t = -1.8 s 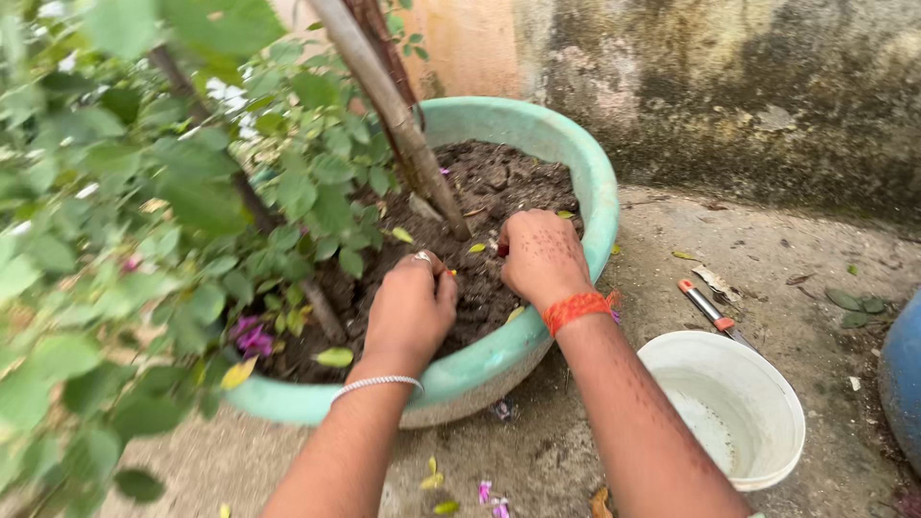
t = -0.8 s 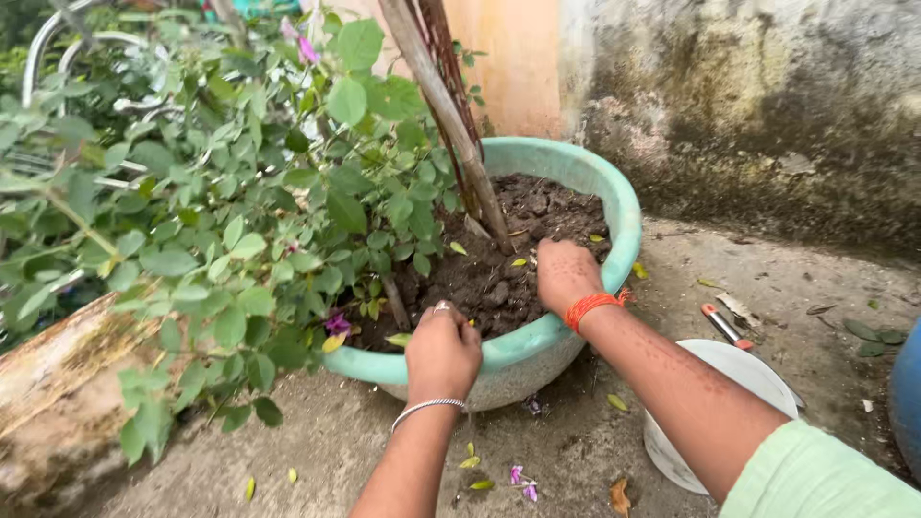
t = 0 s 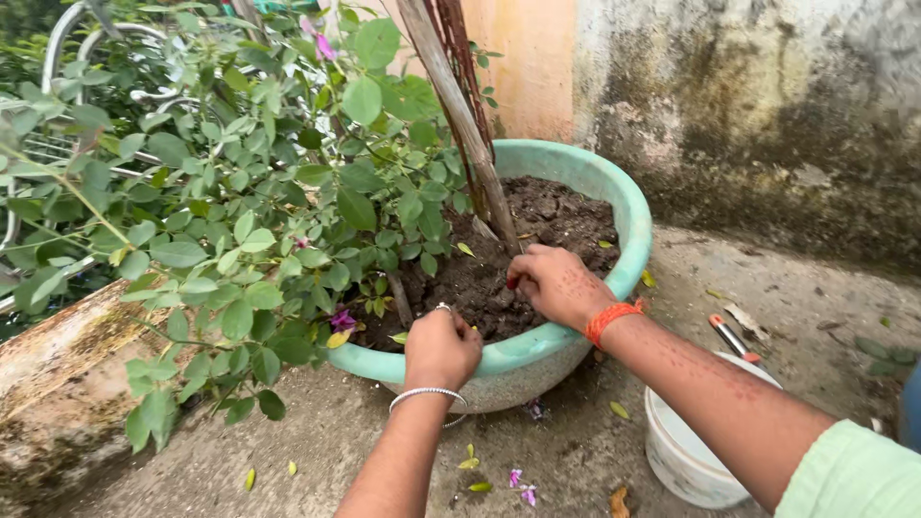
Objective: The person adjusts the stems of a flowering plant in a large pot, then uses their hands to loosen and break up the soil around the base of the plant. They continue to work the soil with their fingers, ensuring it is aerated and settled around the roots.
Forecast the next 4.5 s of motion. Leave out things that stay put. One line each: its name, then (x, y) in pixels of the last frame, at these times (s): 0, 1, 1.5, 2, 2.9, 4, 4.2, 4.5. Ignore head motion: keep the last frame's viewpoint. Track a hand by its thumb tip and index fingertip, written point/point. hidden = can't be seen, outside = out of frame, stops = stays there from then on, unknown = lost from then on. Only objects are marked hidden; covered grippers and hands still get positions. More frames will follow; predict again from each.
left hand: (470, 336)/(459, 337) (471, 334)/(461, 337) (473, 316)/(468, 323) (392, 386)/(377, 398) (366, 386)/(369, 400) (334, 363)/(327, 361) (337, 368)/(329, 365) (329, 375)/(331, 380)
right hand: (527, 287)/(514, 283) (536, 308)/(523, 305) (514, 304)/(505, 296) (388, 386)/(377, 374) (374, 360)/(408, 375) (346, 368)/(336, 352) stops

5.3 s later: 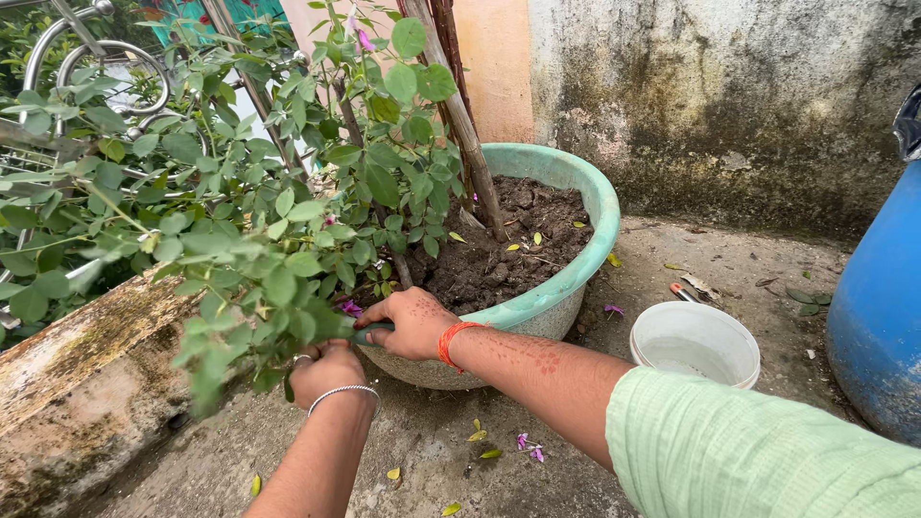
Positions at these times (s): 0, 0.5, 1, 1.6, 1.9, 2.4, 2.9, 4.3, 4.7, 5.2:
purple blossom: (351, 308) (351, 308) (351, 308) (351, 308) (351, 308) (351, 308) (351, 308) (388, 311) (469, 287) hidden
left hand: (337, 335)/(330, 343) (355, 358)/(346, 373) (338, 332)/(358, 352) (351, 333)/(374, 356) (352, 328)/(380, 350) (346, 327)/(369, 354) (346, 335)/(340, 363) (357, 333)/(329, 359) (416, 293)/(362, 320) (497, 190)/(501, 191)
right hand: (370, 342)/(357, 323) (363, 328)/(365, 311) (348, 329)/(360, 314) (338, 318)/(350, 320) (335, 307)/(354, 319) (337, 312)/(382, 332) (324, 320)/(342, 342) (390, 324)/(394, 317) (472, 281)/(463, 270) (497, 282)/(495, 280)

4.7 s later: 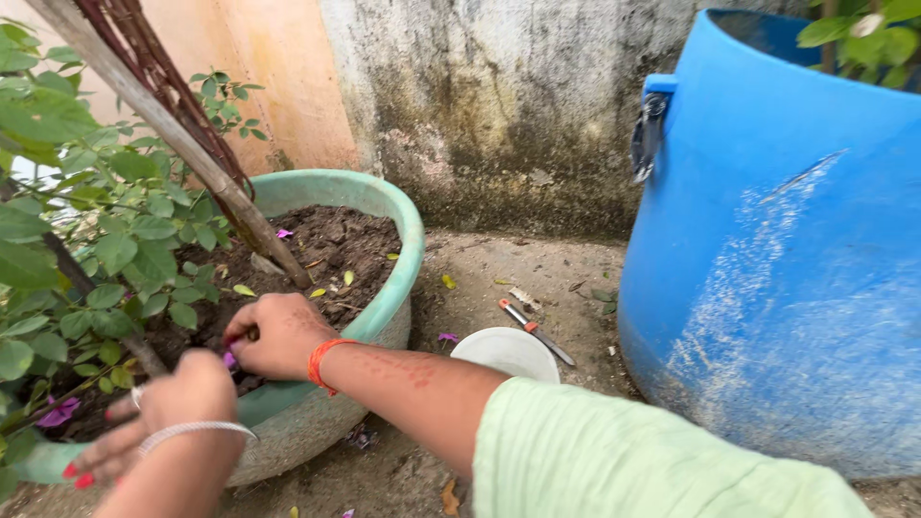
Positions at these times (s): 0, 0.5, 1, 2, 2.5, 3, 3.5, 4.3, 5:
left hand: (186, 368)/(102, 419) (246, 241)/(256, 241) (354, 244)/(352, 239) (361, 290)/(358, 285) (353, 260)/(361, 242) (355, 268)/(355, 261) (348, 262)/(340, 241) (320, 261)/(297, 240) (331, 263)/(307, 234)
right hand: (232, 350)/(225, 336) (245, 354)/(256, 347) (353, 256)/(360, 236) (367, 266)/(371, 264) (371, 261)/(375, 257) (374, 263)/(378, 261) (365, 252)/(366, 245) (305, 244)/(294, 235) (297, 232)/(303, 237)

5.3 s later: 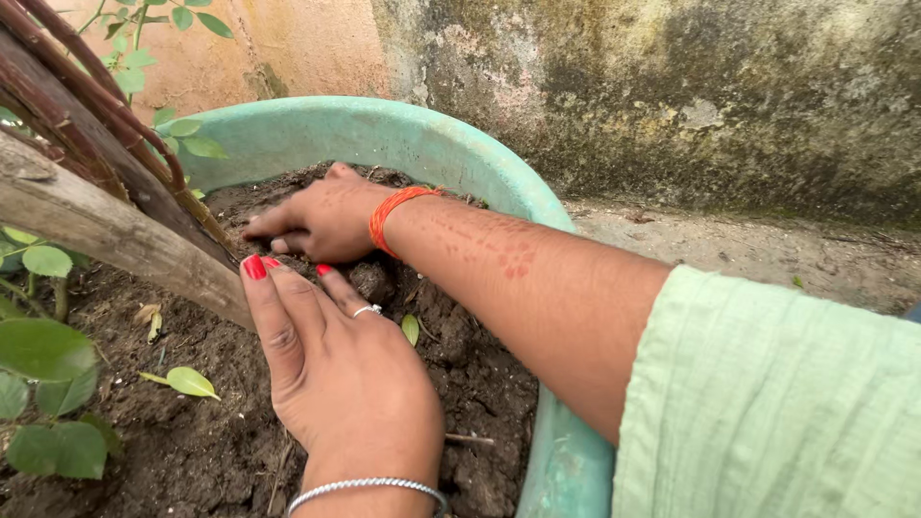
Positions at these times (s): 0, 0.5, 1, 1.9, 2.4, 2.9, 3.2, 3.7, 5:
right hand: (277, 250)/(248, 232) (288, 233)/(273, 230) (291, 233)/(291, 232) (433, 92)/(433, 96) (341, 107)/(319, 91) (297, 247)/(280, 224) (276, 248)/(275, 231) (285, 249)/(261, 228) (324, 220)/(294, 234)

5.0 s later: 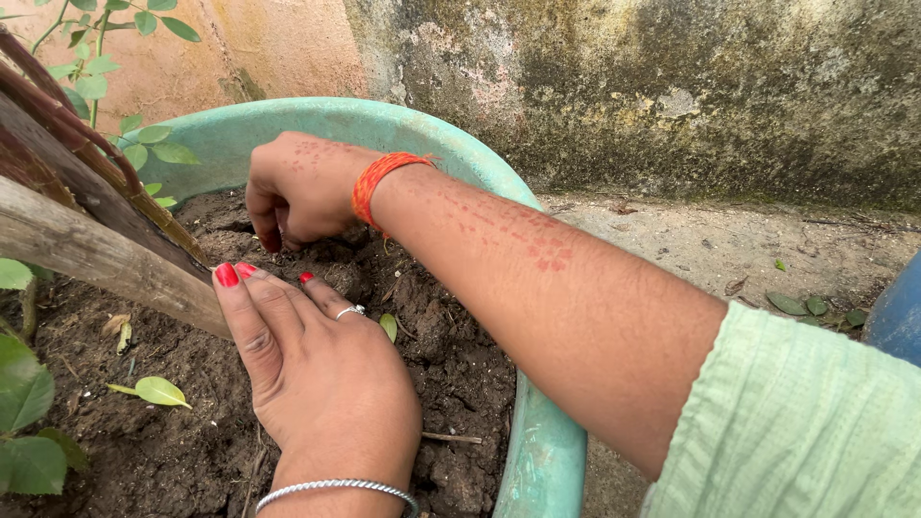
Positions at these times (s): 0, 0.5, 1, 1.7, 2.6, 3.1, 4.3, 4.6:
right hand: (297, 226)/(268, 242) (402, 81)/(387, 70) (355, 260)/(323, 236) (390, 355)/(366, 327) (379, 334)/(378, 319) (362, 270)/(367, 254) (371, 322)/(366, 308) (356, 317)/(350, 306)

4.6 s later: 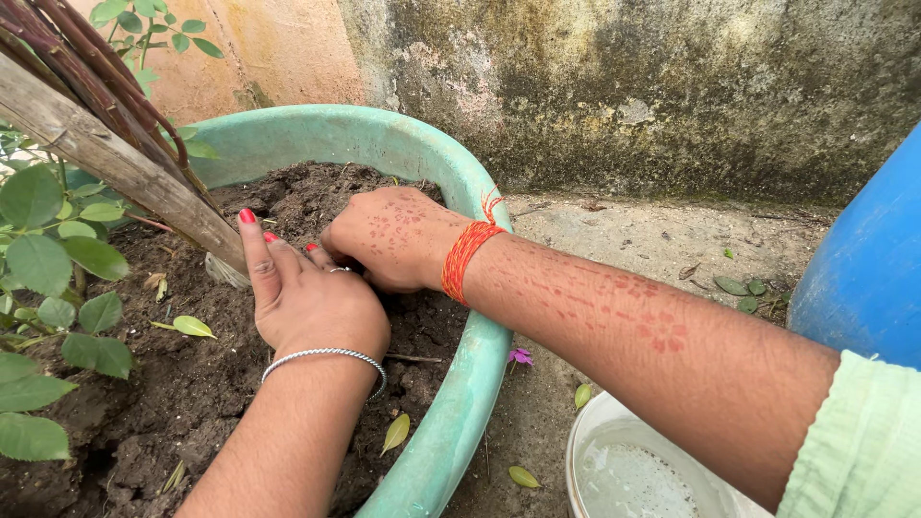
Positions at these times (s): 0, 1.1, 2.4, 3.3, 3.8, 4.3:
left hand: (345, 287)/(308, 246) (352, 288)/(320, 257) (344, 296)/(315, 273) (243, 257)/(265, 220) (249, 277)/(281, 229) (247, 266)/(275, 232)
right hand: (358, 268)/(354, 261) (346, 267)/(348, 261) (375, 276)/(380, 271) (357, 289)/(355, 276) (384, 290)/(356, 293) (380, 287)/(364, 281)

